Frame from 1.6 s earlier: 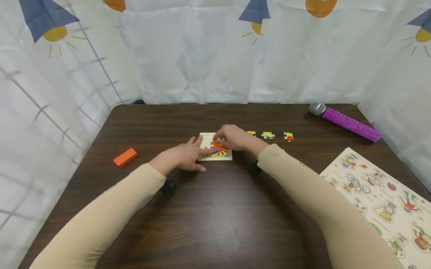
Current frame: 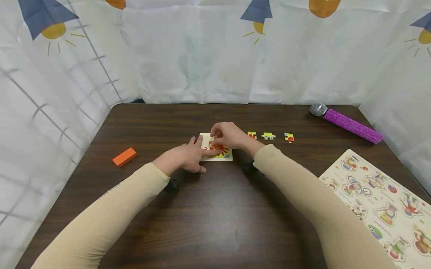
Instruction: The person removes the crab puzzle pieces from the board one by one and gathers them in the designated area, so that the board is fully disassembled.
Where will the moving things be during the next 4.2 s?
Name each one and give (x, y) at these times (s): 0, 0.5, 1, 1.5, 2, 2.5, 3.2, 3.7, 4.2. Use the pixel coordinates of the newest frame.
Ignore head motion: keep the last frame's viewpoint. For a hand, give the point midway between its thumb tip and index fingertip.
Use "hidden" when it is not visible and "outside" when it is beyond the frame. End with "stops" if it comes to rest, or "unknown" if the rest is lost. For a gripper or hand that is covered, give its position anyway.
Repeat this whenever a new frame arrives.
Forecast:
orange crab body puzzle piece: (214, 142) (219, 139) (256, 137) (273, 147) stops
right hand: (205, 141) (211, 138) (251, 134) (270, 144) (267, 147) (267, 146) (267, 146) (267, 145) (260, 140)

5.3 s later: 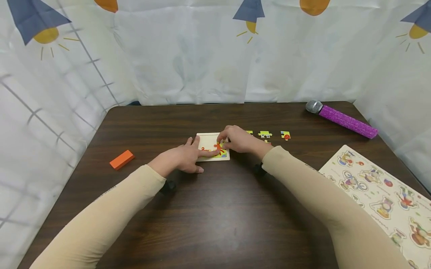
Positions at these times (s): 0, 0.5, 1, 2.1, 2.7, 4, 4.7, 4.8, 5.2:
orange and yellow edge puzzle piece: (221, 146) (221, 146) (229, 141) (290, 146) stops
right hand: (213, 146) (212, 145) (221, 139) (283, 144) (281, 146) (280, 146) (275, 139) (269, 138) (234, 142)

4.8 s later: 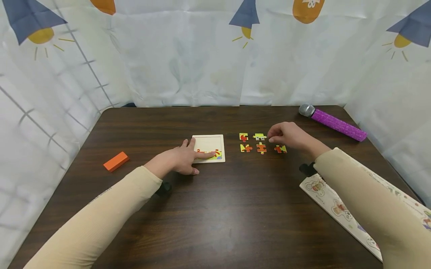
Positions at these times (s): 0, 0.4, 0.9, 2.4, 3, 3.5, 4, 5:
yellow corner puzzle piece with crab legs: hidden hidden hidden (199, 154) (198, 152) (228, 144) (250, 156) (247, 162)
right hand: (263, 140) (229, 144) (210, 151) (193, 154) (191, 150) (221, 143) (243, 155) (240, 160)

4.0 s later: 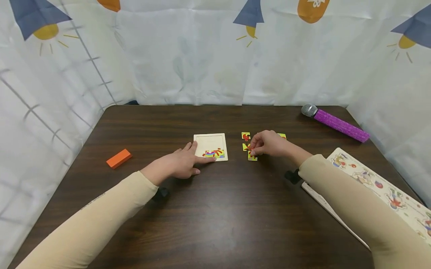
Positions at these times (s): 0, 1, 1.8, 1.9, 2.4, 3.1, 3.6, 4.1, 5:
right hand: (246, 154) (243, 159) (243, 159) (243, 159) (243, 154) (213, 149) (205, 153) (204, 152) (199, 155)

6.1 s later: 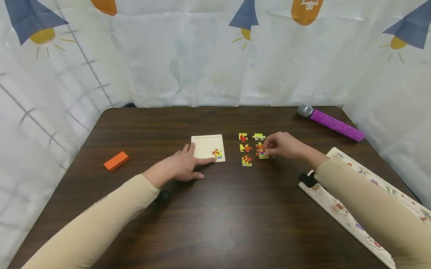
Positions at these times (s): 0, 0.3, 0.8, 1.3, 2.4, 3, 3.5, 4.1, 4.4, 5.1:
yellow, red and blue corner puzzle piece: (217, 155) (217, 155) (217, 155) (217, 155) (217, 155) (217, 155) (217, 154) (217, 154) (217, 154) (229, 150)
right hand: (259, 154) (261, 160) (260, 161) (259, 161) (259, 160) (237, 153) (211, 154) (210, 154) (211, 154) (223, 150)

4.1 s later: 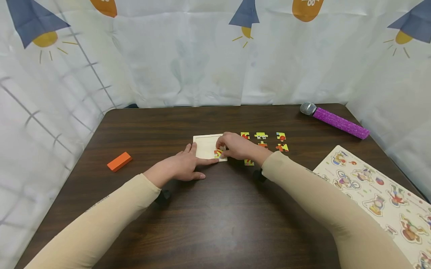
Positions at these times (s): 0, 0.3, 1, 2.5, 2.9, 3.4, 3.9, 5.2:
yellow, red and blue corner puzzle piece: (219, 153) (219, 153) (231, 149) (286, 159) stops
right hand: (212, 154) (212, 153) (225, 149) (284, 158) stops

